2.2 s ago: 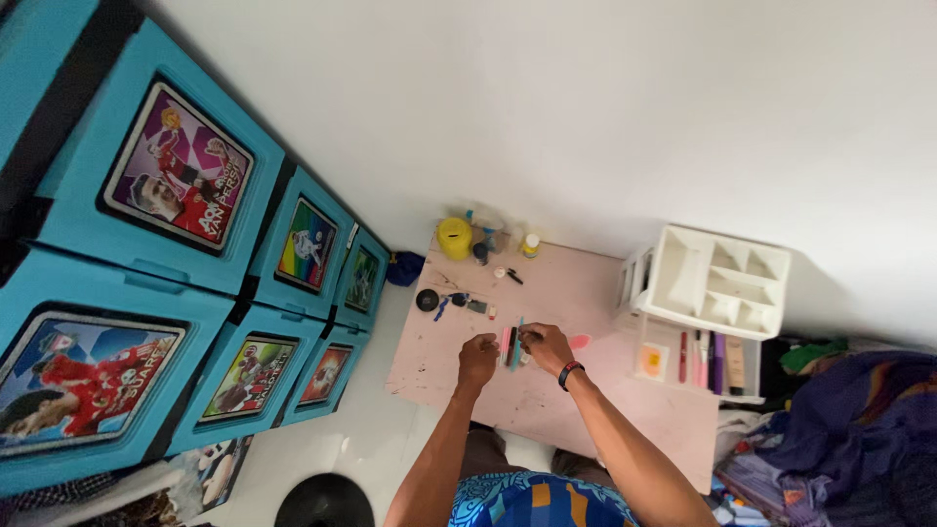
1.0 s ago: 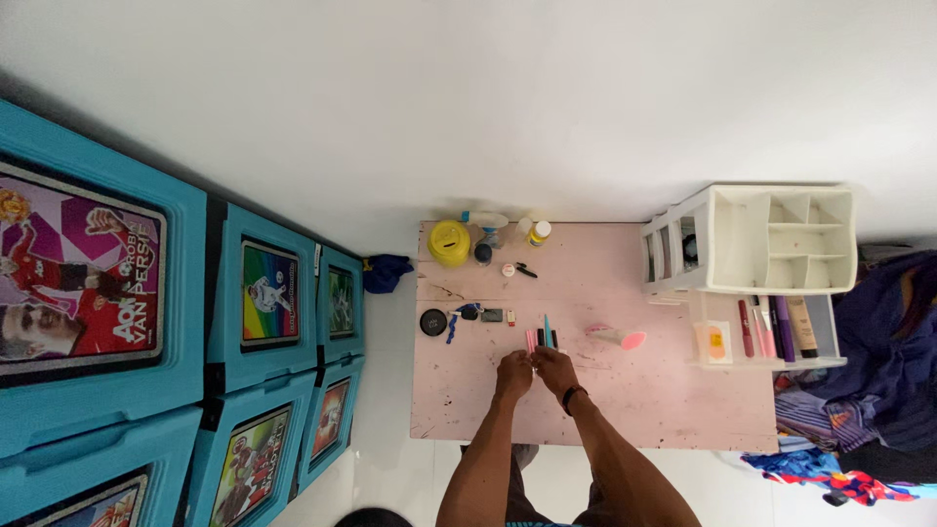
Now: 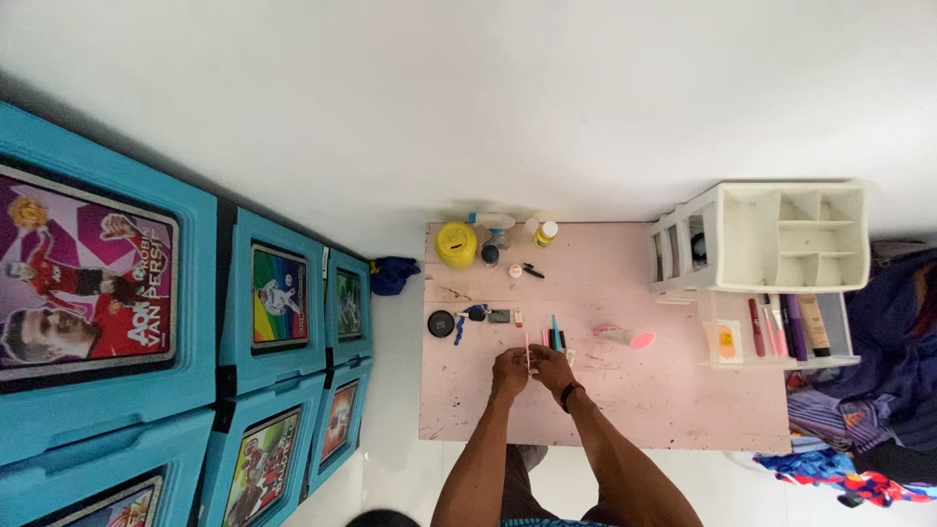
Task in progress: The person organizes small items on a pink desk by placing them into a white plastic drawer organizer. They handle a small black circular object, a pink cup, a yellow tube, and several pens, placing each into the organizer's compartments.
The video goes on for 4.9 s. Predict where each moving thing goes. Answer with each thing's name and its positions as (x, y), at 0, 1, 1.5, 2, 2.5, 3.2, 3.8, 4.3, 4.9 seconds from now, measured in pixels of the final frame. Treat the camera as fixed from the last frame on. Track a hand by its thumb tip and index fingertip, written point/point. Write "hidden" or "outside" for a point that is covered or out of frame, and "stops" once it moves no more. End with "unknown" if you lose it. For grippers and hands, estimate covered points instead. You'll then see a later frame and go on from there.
thin pink stick: (527, 350) (610, 325) (729, 354) (772, 338) (753, 330) (744, 321) hidden hidden hidden
left hand: (523, 355)/(527, 348) (618, 332)/(614, 329) (736, 346)/(732, 339) (796, 332)/(789, 351) (773, 344)/(771, 336) (761, 329)/(752, 322) (786, 335)/(780, 324) (668, 349)/(664, 337) (547, 367)/(548, 357)
right hand: (533, 360)/(525, 345) (633, 342)/(624, 330) (769, 355)/(745, 345) (805, 336)/(791, 332) (781, 333)/(778, 324) (776, 333)/(769, 325) (795, 330)/(788, 324) (734, 338)/(720, 330) (569, 360)/(555, 361)

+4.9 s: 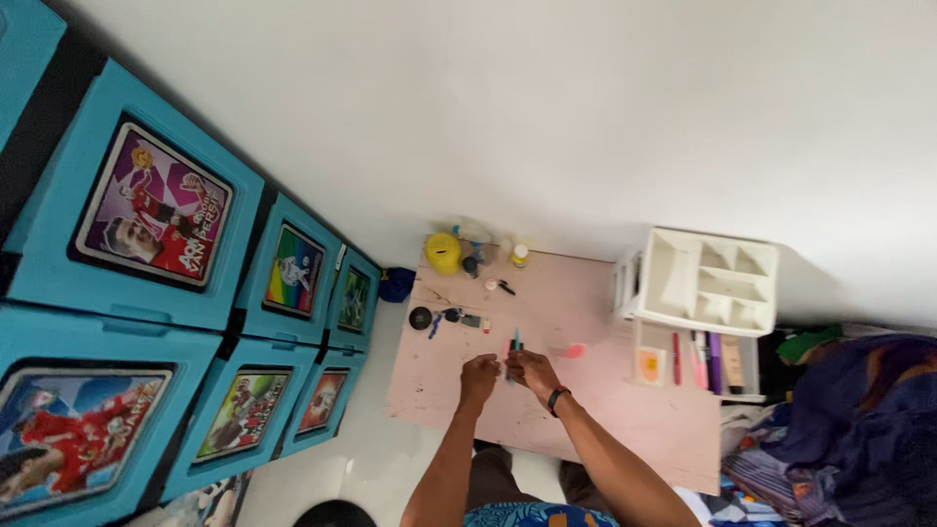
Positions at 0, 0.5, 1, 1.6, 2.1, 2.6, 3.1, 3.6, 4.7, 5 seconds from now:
thin pink stick: (506, 357) (506, 357) (506, 357) (504, 356) (494, 362) (508, 341) (558, 314) (665, 349) (681, 365) (682, 366)
left hand: (496, 355)/(500, 349) (493, 356)/(497, 354) (495, 353)/(500, 350) (497, 357)/(506, 356) (492, 355)/(493, 355) (508, 331)/(507, 334) (558, 320)/(564, 318) (668, 357)/(669, 355) (688, 370)/(686, 364) (687, 369)/(686, 366)
right hand: (515, 352)/(505, 353) (503, 359)/(495, 351) (506, 353)/(501, 348) (501, 354)/(498, 353) (496, 359)/(490, 355) (513, 341)/(507, 327) (559, 328)/(560, 325) (673, 365)/(670, 362) (684, 370)/(690, 367) (689, 371)/(692, 365)

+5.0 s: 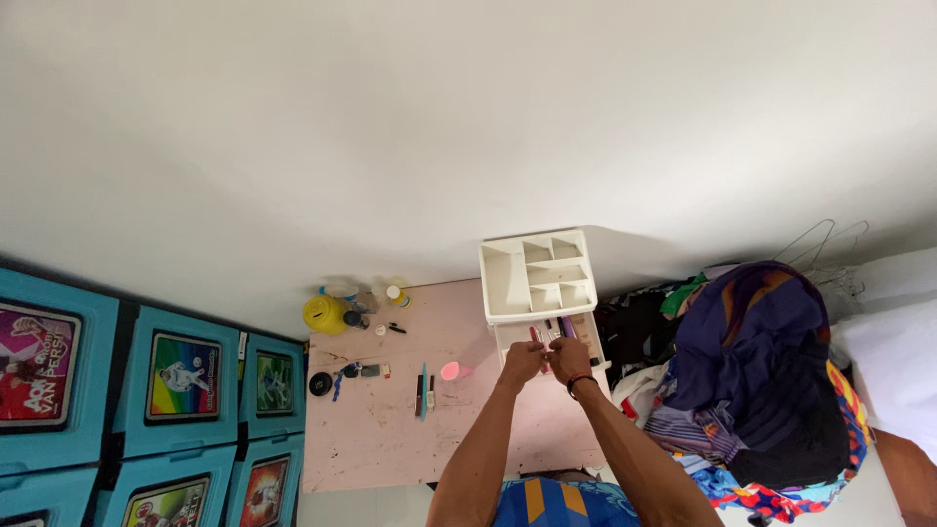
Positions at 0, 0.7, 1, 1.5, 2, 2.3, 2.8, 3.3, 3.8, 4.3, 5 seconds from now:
left hand: (544, 351)/(546, 347) (526, 354)/(534, 350) (472, 366)/(481, 358) (398, 397)/(407, 390) (390, 398)/(399, 393) (398, 393)/(405, 391) (409, 389)/(416, 387) (414, 384)/(421, 386) stops
right hand: (547, 352)/(551, 345) (530, 351)/(533, 348) (481, 361)/(482, 354) (414, 388)/(412, 383) (401, 393)/(397, 388) (406, 393)/(403, 392) (415, 393)/(417, 378) (415, 388)/(414, 381) (418, 390)/(420, 380) (415, 390)/(422, 379) (412, 386)/(409, 383)

